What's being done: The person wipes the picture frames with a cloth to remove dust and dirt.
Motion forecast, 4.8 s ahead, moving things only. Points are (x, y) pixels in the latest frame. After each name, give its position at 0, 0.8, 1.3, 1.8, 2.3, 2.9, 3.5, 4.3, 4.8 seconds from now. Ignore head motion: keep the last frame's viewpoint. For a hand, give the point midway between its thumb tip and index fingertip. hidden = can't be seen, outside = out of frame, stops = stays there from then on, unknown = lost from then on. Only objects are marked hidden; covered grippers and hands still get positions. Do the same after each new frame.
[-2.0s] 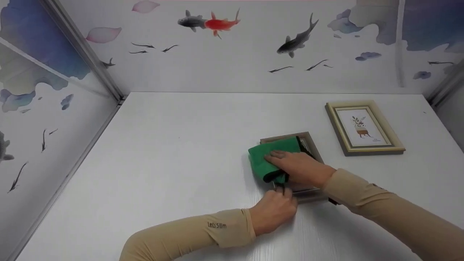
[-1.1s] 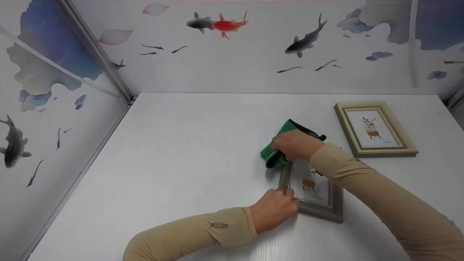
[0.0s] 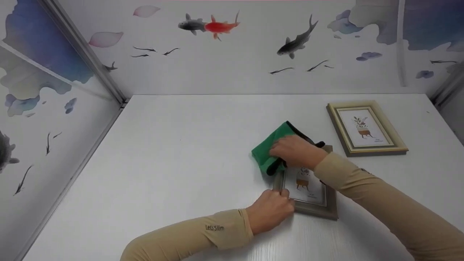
green cloth with black trim: (279, 147) (312, 140) (368, 124) (401, 116) (436, 114) (432, 122) (400, 127) (315, 137) (282, 136)
gray-brown picture frame: (304, 179) (262, 138) (234, 122) stops
gold picture frame: (365, 128) (365, 128) (365, 128) (365, 128) (370, 129) (362, 134) (328, 165) (311, 178) (311, 176)
left hand: (288, 203) (252, 160) (224, 139) (267, 139) (352, 146) (354, 155) (315, 189) (295, 203) (297, 202)
right hand: (285, 158) (325, 141) (383, 127) (419, 115) (455, 109) (449, 119) (416, 127) (316, 143) (285, 142)

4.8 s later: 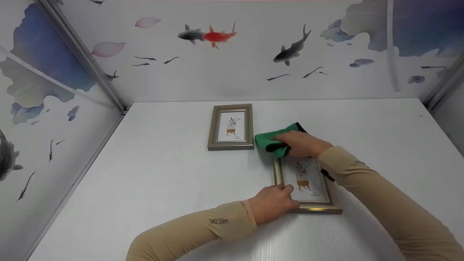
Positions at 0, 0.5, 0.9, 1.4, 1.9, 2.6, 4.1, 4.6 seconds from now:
green cloth with black trim: (279, 141) (312, 139) (284, 141) (282, 146) (324, 148) (288, 150) (335, 174) (341, 185)
right hand: (283, 146) (318, 147) (286, 150) (288, 155) (326, 160) (291, 161) (339, 185) (341, 196)

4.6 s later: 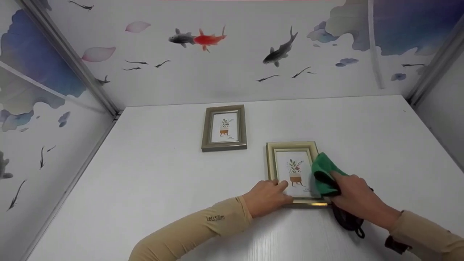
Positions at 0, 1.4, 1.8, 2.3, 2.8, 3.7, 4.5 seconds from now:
green cloth with black trim: (331, 180) (335, 189) (327, 188) (316, 152) (318, 161) (318, 160) (291, 152)
right hand: (332, 190) (337, 201) (335, 200) (320, 162) (323, 173) (321, 172) (292, 163)

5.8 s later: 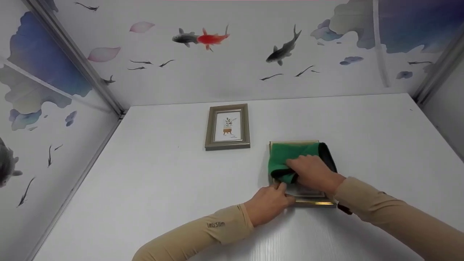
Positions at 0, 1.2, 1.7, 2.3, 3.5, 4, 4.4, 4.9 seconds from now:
green cloth with black trim: (297, 161) (301, 168) (292, 171) (322, 175) (297, 180) (320, 184) (295, 188) (293, 191)
left hand: (290, 199) (288, 200) (267, 177) (275, 141) (284, 145) stops
right hand: (298, 173) (301, 180) (292, 181) (318, 186) (301, 192) (317, 198) (297, 201) (296, 205)

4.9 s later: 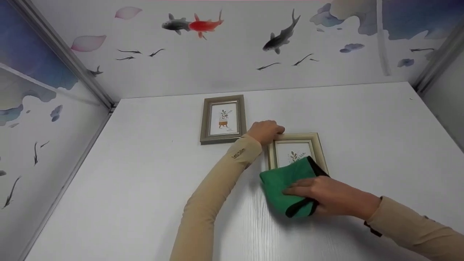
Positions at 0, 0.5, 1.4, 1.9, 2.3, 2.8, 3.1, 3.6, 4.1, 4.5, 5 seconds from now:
green cloth with black trim: (292, 186) (321, 184) (337, 200) (281, 209) (309, 203) (315, 195) (295, 184) (288, 168) (283, 148) (285, 171) (283, 172)
left hand: (283, 137) (283, 135) (282, 131) (282, 131) (282, 132) (282, 132) (279, 130) stops
right hand: (295, 200) (326, 197) (334, 209) (283, 216) (316, 212) (325, 208) (299, 195) (290, 176) (282, 157) (290, 181) (290, 181)

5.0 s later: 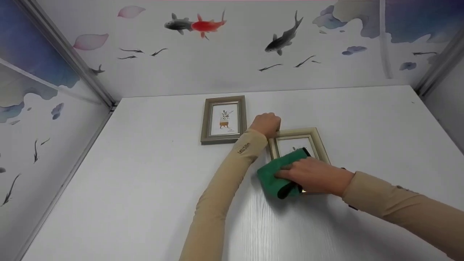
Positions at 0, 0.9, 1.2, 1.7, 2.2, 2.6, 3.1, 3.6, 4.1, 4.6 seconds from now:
green cloth with black trim: (283, 173) (282, 153) (284, 178) (284, 185) (284, 157) (284, 166) (286, 186) (289, 169) (290, 137) (285, 154)
left hand: (280, 131) (278, 131) (278, 130) (278, 131) (278, 132) (279, 131) (279, 131) (279, 144) (285, 182) (289, 191)
right hand: (290, 183) (273, 164) (280, 193) (280, 193) (276, 169) (275, 176) (278, 195) (289, 174) (294, 143) (291, 166)

